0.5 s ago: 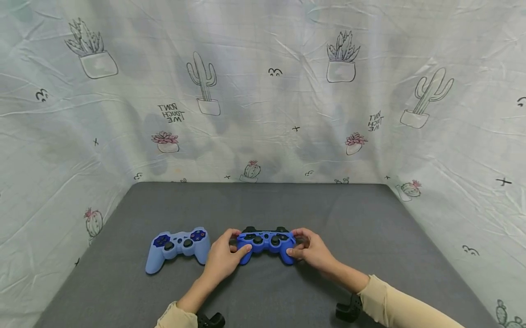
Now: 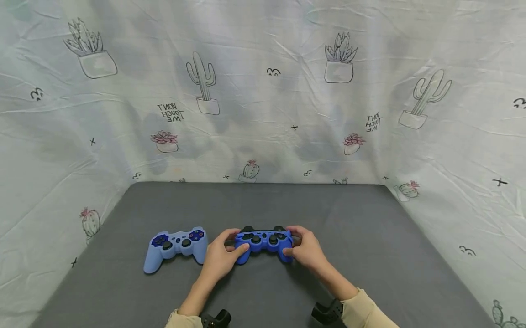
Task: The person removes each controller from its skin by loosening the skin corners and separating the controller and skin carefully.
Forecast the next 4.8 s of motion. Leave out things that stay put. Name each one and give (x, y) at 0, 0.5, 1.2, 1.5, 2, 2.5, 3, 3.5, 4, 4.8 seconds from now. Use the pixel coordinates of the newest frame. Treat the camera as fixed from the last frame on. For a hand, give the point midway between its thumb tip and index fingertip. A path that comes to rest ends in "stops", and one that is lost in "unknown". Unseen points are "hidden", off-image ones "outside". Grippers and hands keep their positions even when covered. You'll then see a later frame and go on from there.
right hand: (282, 242) (283, 244) (282, 246) (283, 247) (283, 249) (285, 248) (283, 250) (283, 254) (283, 250) (284, 247)

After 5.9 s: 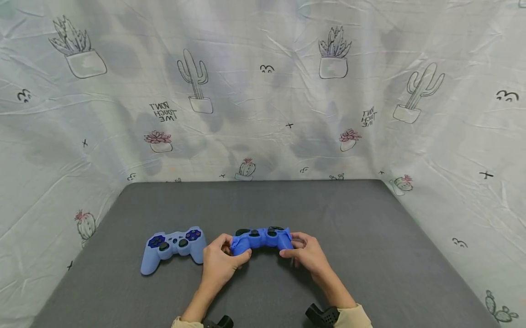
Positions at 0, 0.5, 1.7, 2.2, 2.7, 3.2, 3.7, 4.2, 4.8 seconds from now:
left hand: (241, 252) (242, 249) (246, 259) (243, 261) (240, 258) (242, 253) (245, 254) (245, 251) (251, 235)
right hand: (282, 246) (284, 244) (285, 245) (285, 245) (284, 246) (284, 246) (286, 246) (278, 239) (270, 231)

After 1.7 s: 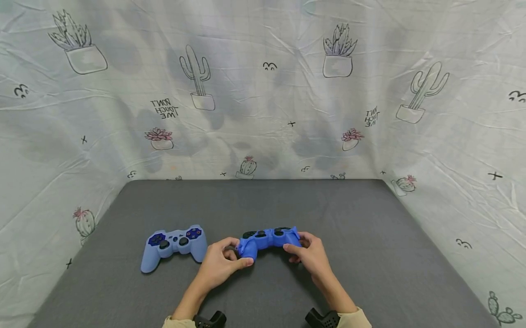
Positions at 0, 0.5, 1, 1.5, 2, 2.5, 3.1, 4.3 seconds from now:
left hand: (245, 256) (243, 258) (240, 254) (242, 250) (245, 251) (245, 248) (251, 233) (258, 239)
right hand: (285, 243) (285, 243) (283, 243) (284, 243) (286, 243) (278, 236) (270, 228) (270, 235)

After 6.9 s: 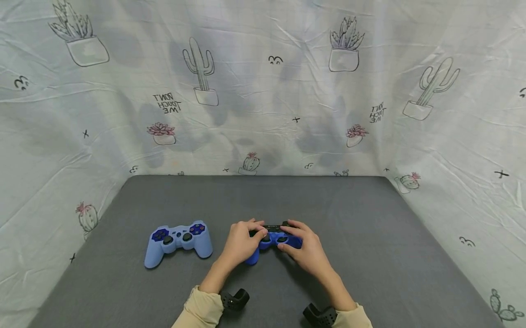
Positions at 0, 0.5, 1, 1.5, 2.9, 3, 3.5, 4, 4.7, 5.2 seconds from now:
left hand: (264, 233) (265, 233) (266, 231) (265, 231) (265, 240) (265, 240) (260, 232) (248, 247) (247, 251) (246, 251)
right hand: (277, 237) (278, 238) (277, 237) (276, 237) (276, 238) (276, 237) (279, 237) (293, 246) stops

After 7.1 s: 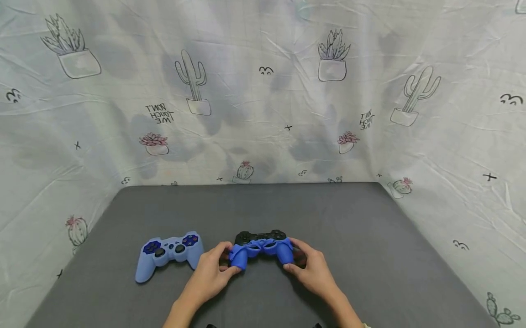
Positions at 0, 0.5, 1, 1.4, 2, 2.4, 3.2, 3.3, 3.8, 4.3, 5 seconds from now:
royal blue silicone controller skin: (261, 246) (264, 244) (264, 247) (265, 246) (264, 247) (263, 247) (267, 249) (268, 252) stops
left hand: (235, 262) (236, 258) (235, 259) (237, 259) (236, 260) (235, 260) (241, 265) (243, 268) (239, 273) (237, 269) (238, 267)
right hand: (285, 254) (285, 252) (287, 258) (288, 258) (288, 257) (287, 261) (288, 258) (287, 259) (288, 266) stops

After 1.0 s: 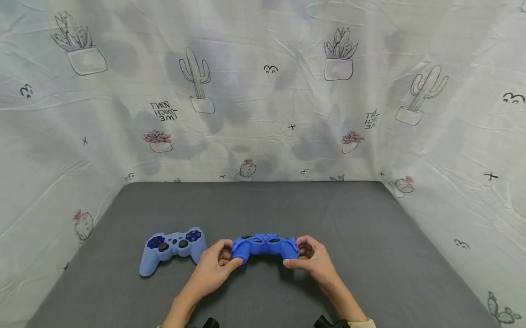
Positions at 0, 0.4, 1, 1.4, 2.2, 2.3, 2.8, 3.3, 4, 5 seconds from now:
royal blue silicone controller skin: (265, 243) (267, 243) (266, 243) (265, 244) (269, 246) (270, 249) (268, 254) (268, 252) (268, 251) (269, 247)
left hand: (237, 255) (239, 255) (238, 256) (237, 257) (243, 261) (245, 264) (241, 269) (239, 265) (240, 263) (240, 260)

